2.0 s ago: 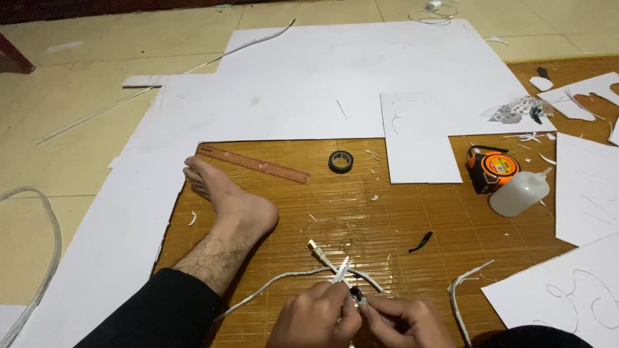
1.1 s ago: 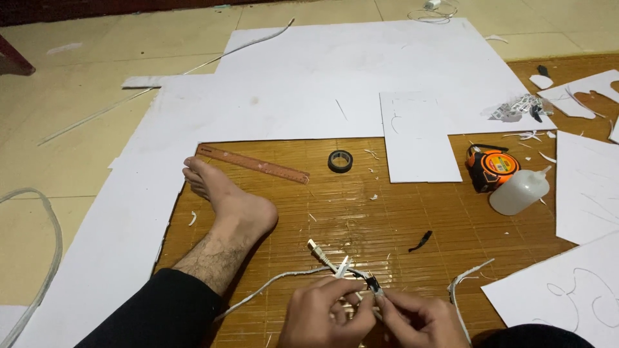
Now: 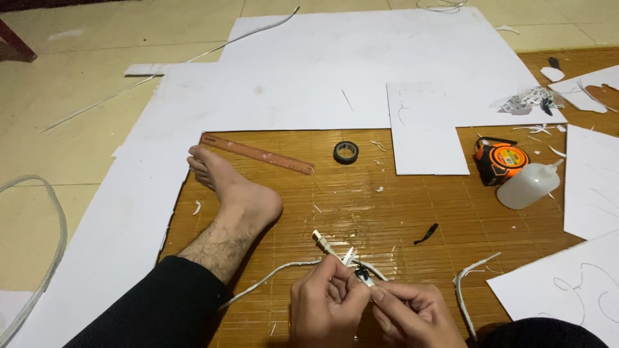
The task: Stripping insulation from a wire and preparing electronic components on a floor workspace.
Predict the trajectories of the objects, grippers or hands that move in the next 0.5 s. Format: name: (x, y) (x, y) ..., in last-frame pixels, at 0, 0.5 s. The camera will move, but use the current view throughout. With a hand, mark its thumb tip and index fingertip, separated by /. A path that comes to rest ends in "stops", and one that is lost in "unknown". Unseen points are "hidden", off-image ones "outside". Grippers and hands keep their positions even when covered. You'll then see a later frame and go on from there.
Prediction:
right hand: (377, 297)/(360, 301) (375, 301)/(365, 314)

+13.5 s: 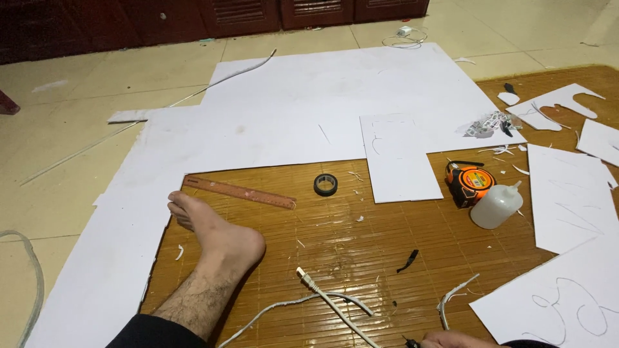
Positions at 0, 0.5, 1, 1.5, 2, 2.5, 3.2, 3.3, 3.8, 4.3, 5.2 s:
small black switch with wire stub: hidden hidden (401, 330) (369, 285) (362, 301) (362, 302) (356, 304) (357, 304) (357, 311) stops
left hand: (179, 197)/(185, 212) (232, 227)/(184, 205) (175, 202)/(182, 209) (203, 206)/(182, 216) (195, 201)/(183, 213) (184, 201)/(184, 210) (185, 201)/(185, 211) (199, 201)/(188, 213) (356, 327)/(354, 331) (359, 321)/(359, 332) (348, 314)/(355, 324)

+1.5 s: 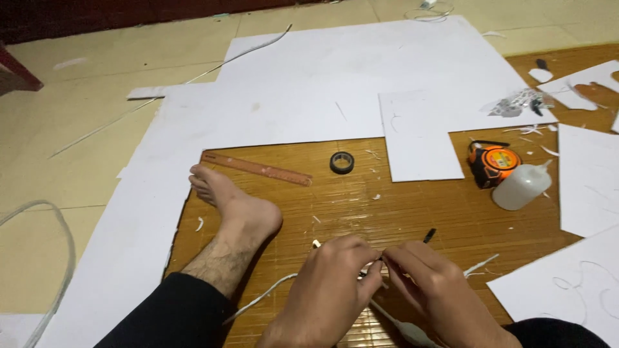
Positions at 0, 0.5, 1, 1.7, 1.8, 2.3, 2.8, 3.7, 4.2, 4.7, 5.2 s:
small black switch with wire stub: (381, 258) (373, 274) (373, 275) (367, 276) (368, 277) (369, 283) (371, 282) (369, 285) (369, 291) (372, 299) (370, 306)
left hand: (220, 179)/(199, 190) (212, 174)/(200, 187) (202, 174)/(201, 185) (202, 174)/(202, 186) (216, 175)/(204, 187) (367, 297)/(365, 301) (370, 292)/(370, 302) (360, 285)/(366, 295) (362, 289)/(366, 301) (365, 300)/(364, 309) (362, 311)/(356, 318)
right hand: (391, 284)/(382, 259) (382, 296)/(375, 270) (378, 291)/(377, 275) (380, 303)/(378, 272) (379, 299)/(379, 271) (381, 298)/(376, 280) (382, 296)/(383, 277) (380, 297)/(375, 277) (384, 310)/(372, 288) (383, 306)/(375, 290) (382, 315)/(371, 302)

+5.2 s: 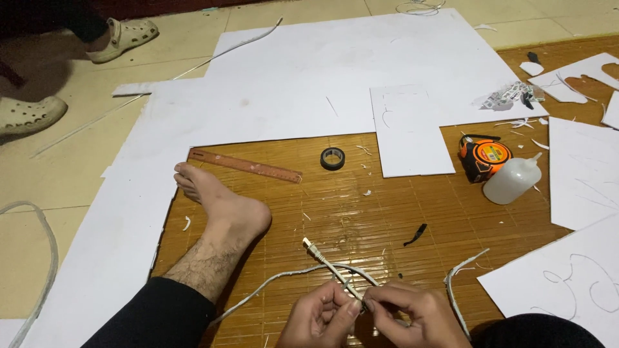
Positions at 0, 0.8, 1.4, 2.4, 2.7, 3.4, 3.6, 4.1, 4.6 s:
left hand: (357, 311)/(351, 317) (354, 318)/(351, 326) (360, 304)/(355, 282) (362, 304)/(369, 309) (360, 310)/(363, 313) (362, 306)/(367, 317) (362, 308)/(364, 320) (362, 311)/(368, 322) (369, 312)/(374, 316)
right hand: (377, 314)/(366, 301) (379, 320)/(367, 304) (381, 305)/(376, 292) (375, 302)/(375, 302) (378, 313)/(370, 300) (380, 315)/(379, 322) (377, 313)/(382, 325) (378, 313)/(383, 323) (382, 303)/(381, 311)

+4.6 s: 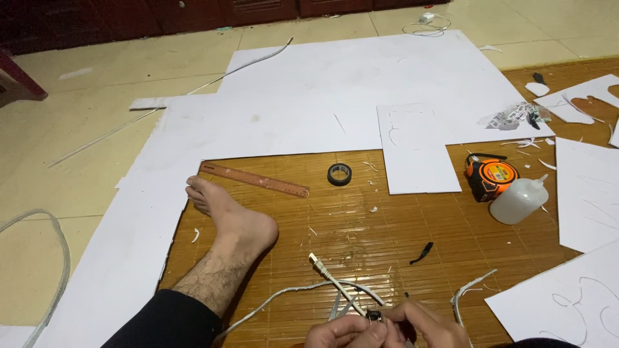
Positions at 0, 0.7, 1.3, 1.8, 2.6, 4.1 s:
left hand: (375, 330)/(380, 334) (366, 337)/(365, 339) (363, 329)/(369, 319) (363, 327)/(365, 326) (358, 325)/(356, 329) (366, 326)/(365, 316)
right hand: (389, 321)/(387, 329) (384, 334)/(380, 335) (390, 325)/(392, 332) (389, 325)/(393, 338) stops

